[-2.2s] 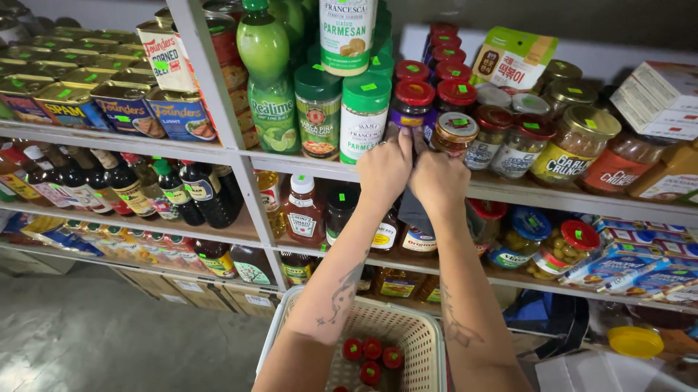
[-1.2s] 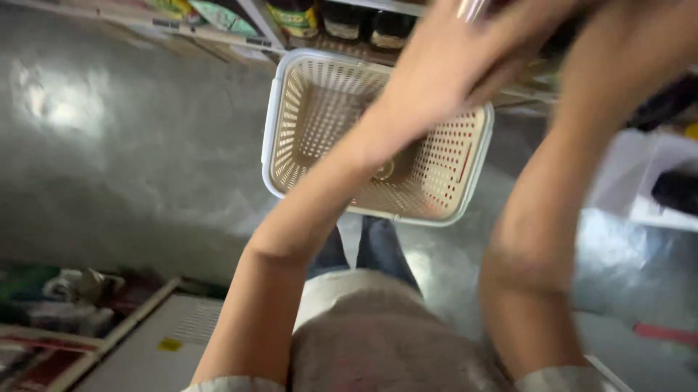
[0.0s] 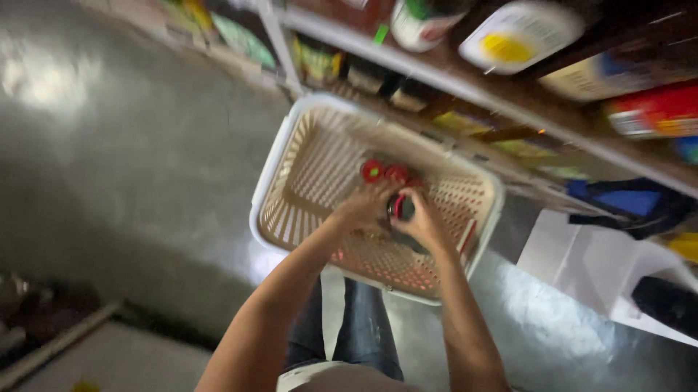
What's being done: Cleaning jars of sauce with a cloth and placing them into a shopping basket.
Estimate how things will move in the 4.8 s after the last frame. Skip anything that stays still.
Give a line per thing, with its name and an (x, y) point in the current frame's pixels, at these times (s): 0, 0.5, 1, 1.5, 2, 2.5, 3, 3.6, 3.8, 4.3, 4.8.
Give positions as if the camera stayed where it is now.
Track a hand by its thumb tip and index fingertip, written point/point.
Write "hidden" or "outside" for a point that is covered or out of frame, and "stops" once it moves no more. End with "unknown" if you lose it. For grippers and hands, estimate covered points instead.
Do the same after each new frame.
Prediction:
dark grey cloth: (408, 218) (449, 172) (546, 195) (590, 180) (560, 208) (526, 214) (580, 179) (598, 184) (596, 136) (649, 126) (576, 178)
red-lidded hoisin sauce jar: (399, 207) (525, 137) (675, 193) (623, 135) outside outside outside (652, 208) (614, 225) (638, 248) outside
left hand: (382, 215)/(396, 188) (499, 130)/(476, 79) (588, 117)/(564, 50) (552, 69)/(542, 32) (673, 150)/(610, 20) (629, 151)/(616, 30) (604, 134)/(601, 66) (592, 117)/(565, 49) (564, 94)/(537, 50) (586, 102)/(550, 59) (629, 110)/(570, 55)
right hand: (391, 220)/(403, 190) (471, 174)/(514, 157) (541, 167)/(695, 105) (554, 247)/(652, 119) (686, 101)/(646, 72) (658, 110)/(585, 78) (673, 149)/(657, 54) (639, 201)/outside (674, 71)/outside (692, 141)/(654, 54) (652, 119)/outside

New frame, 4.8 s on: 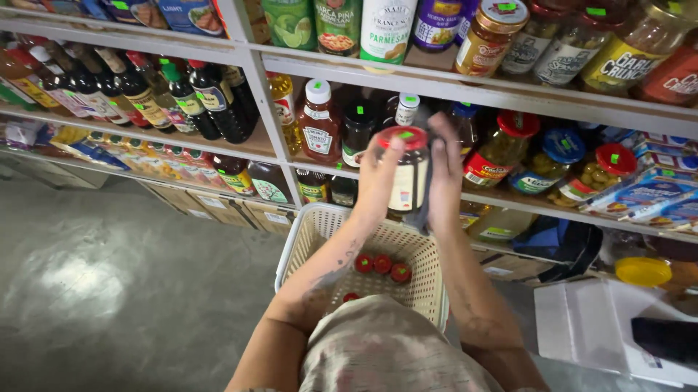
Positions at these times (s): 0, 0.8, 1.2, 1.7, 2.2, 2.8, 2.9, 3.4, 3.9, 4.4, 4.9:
dark grey cloth: (425, 180) (413, 191) (384, 225) (412, 192) (445, 214) (416, 168) (391, 153) (409, 143) (404, 168) (435, 152) (374, 148)
red-lidded hoisin sauce jar: (402, 168) (392, 177) (374, 174) (391, 177) (439, 171) (395, 156) (385, 142) (392, 139) (386, 142) (399, 157) (376, 136)
left hand: (402, 138)/(396, 130) (392, 150)/(388, 148) (371, 152)/(377, 136) (405, 157)/(402, 140) (430, 162)/(416, 123) (398, 141)/(390, 120) (385, 129)/(385, 116) (412, 143)/(392, 116) (355, 109)/(391, 122) (420, 188)/(402, 129) (373, 121)/(377, 118)
right hand: (436, 145)/(449, 117) (415, 156)/(412, 141) (421, 165)/(405, 159) (431, 173)/(432, 135) (484, 156)/(457, 161) (427, 146)/(416, 135) (408, 162)/(414, 130) (408, 155)/(420, 120) (402, 186)/(415, 149) (443, 134)/(447, 115) (366, 176)/(370, 131)

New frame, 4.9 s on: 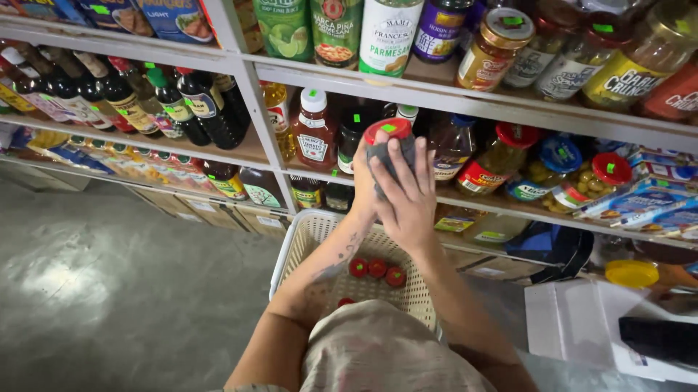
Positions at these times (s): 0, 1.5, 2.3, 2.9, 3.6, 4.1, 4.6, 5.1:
dark grey cloth: (390, 161) (420, 203) (422, 217) (434, 172) (429, 169) (418, 169) (429, 167) (438, 189)
red-lidded hoisin sauce jar: (389, 147) (408, 154) (411, 153) (400, 147) (410, 164) (394, 136) (407, 158) (424, 142)
left hand: (387, 132)/(390, 128) (413, 149)/(406, 115) (407, 138)/(404, 107) (382, 123)/(384, 115) (407, 140)/(400, 122) (354, 111)/(396, 118) (405, 128)/(402, 116) (449, 179)/(421, 113)
right hand: (383, 190)/(386, 144) (434, 148)/(433, 135) (452, 151)/(435, 134) (441, 143)/(442, 124) (429, 132)/(425, 99) (423, 182)/(426, 143) (430, 132)/(423, 96) (474, 137)/(478, 131)

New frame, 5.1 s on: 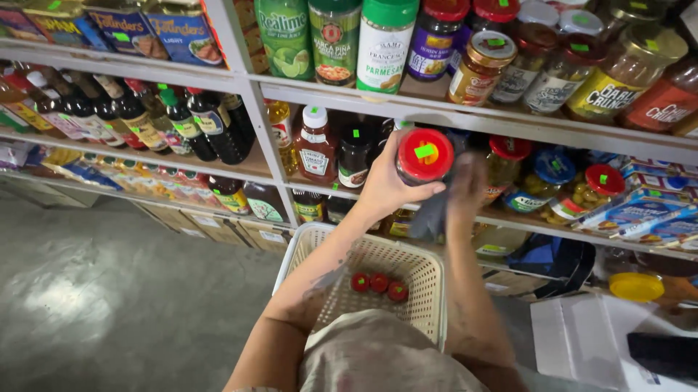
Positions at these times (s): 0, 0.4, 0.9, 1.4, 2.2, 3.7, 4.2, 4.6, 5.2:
dark grey cloth: (436, 205) (440, 178) (429, 207) (432, 207) (424, 141) (423, 154) (423, 153) (424, 158) (426, 158)
red-lidded hoisin sauce jar: (422, 159) (418, 171) (398, 166) (407, 153) (448, 54) (441, 39) (441, 29) (440, 29) (445, 21)
left hand: (446, 194)/(419, 132) (429, 198)/(416, 147) (398, 156)/(391, 135) (431, 167)/(397, 132) (448, 85)/(420, 34) (432, 77)/(420, 58) (433, 73)/(424, 54) (437, 69)/(428, 60) (443, 57)/(427, 72)
right hand: (469, 155)/(474, 149) (446, 137)/(437, 116) (432, 149)/(403, 127) (448, 160)/(447, 160) (431, 87)/(477, 40) (430, 87)/(448, 86) (431, 85)/(448, 64) (433, 86)/(445, 73) (442, 101)/(448, 99)

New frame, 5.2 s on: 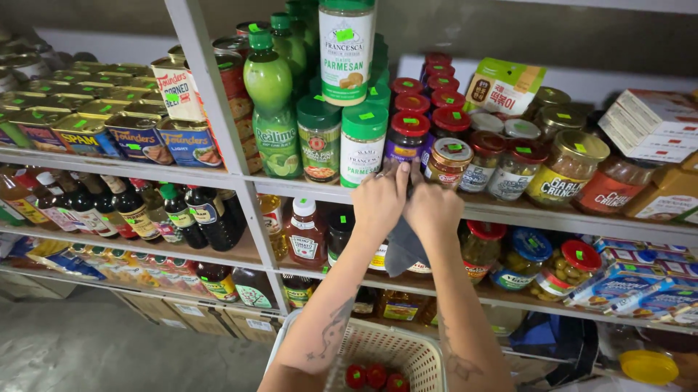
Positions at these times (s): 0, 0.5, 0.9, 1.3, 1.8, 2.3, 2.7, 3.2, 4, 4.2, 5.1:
dark grey cloth: (404, 246) (404, 243) (402, 241) (398, 255) (376, 389) outside (352, 376) (356, 390) (393, 299) (363, 312) (388, 294)
red-lidded hoisin sauce jar: (407, 139) (407, 135) (406, 133) (391, 180) stops
red-lidded hoisin sauce jar: (356, 377) (356, 377) (356, 377) (356, 377) (356, 377) (356, 377) (338, 378) (340, 389) (363, 317) (359, 284) (361, 291)
left hand: (407, 167)/(397, 176) (404, 161)/(393, 185) (398, 158)/(393, 184) (405, 192)/(399, 193) outside/(368, 364) outside (346, 380)/(337, 387) outside/(349, 373) (357, 295)/(356, 275) (355, 274)/(354, 256) (359, 269)/(372, 259)
right hand: (413, 197)/(418, 194) (409, 184)/(413, 183) (404, 180)/(410, 183) (418, 209)/(417, 211) (368, 375)/(375, 362) outside (353, 391)/(343, 366) outside/(356, 374) (402, 280)/(394, 256) (365, 305)/(387, 271) (381, 296)/(400, 265)

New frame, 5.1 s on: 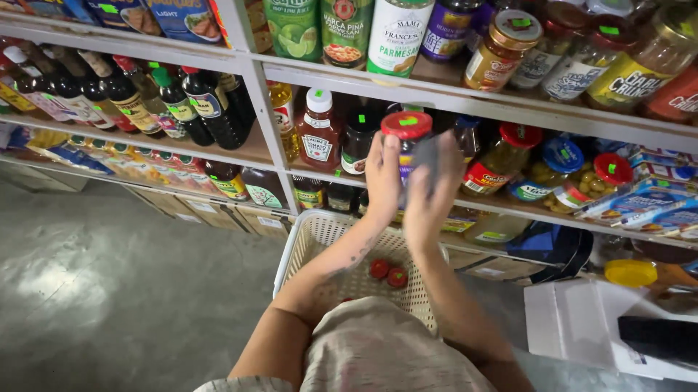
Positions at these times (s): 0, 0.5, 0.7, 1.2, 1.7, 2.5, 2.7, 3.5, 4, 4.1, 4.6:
dark grey cloth: (425, 163) (421, 166) (448, 145) (446, 163) (448, 156) (447, 163) (432, 171) (431, 172) (448, 165) (435, 176) (457, 175)
red-lidded hoisin sauce jar: (407, 150) (408, 147) (413, 157) (419, 156) (419, 154) (423, 154) (429, 139) (431, 134) (435, 133) (433, 146) (446, 143)
left hand: (398, 136)/(409, 130) (392, 133)/(409, 128) (398, 134)/(413, 127) (399, 136)/(406, 122) (420, 143)/(412, 125) (419, 138)/(419, 128) (422, 130)/(421, 113) (416, 122)/(418, 108) (449, 139)/(427, 117) (435, 139)/(421, 124) (458, 160)/(424, 122)
right hand: (420, 163)/(439, 135) (427, 168)/(439, 134) (448, 149)/(444, 114) (464, 150)/(443, 136) (468, 143)/(458, 113) (461, 154)/(455, 126) (425, 175)/(449, 133) (420, 178)/(452, 131) (445, 163)/(470, 132) (412, 175)/(448, 139) (467, 154)/(473, 136)

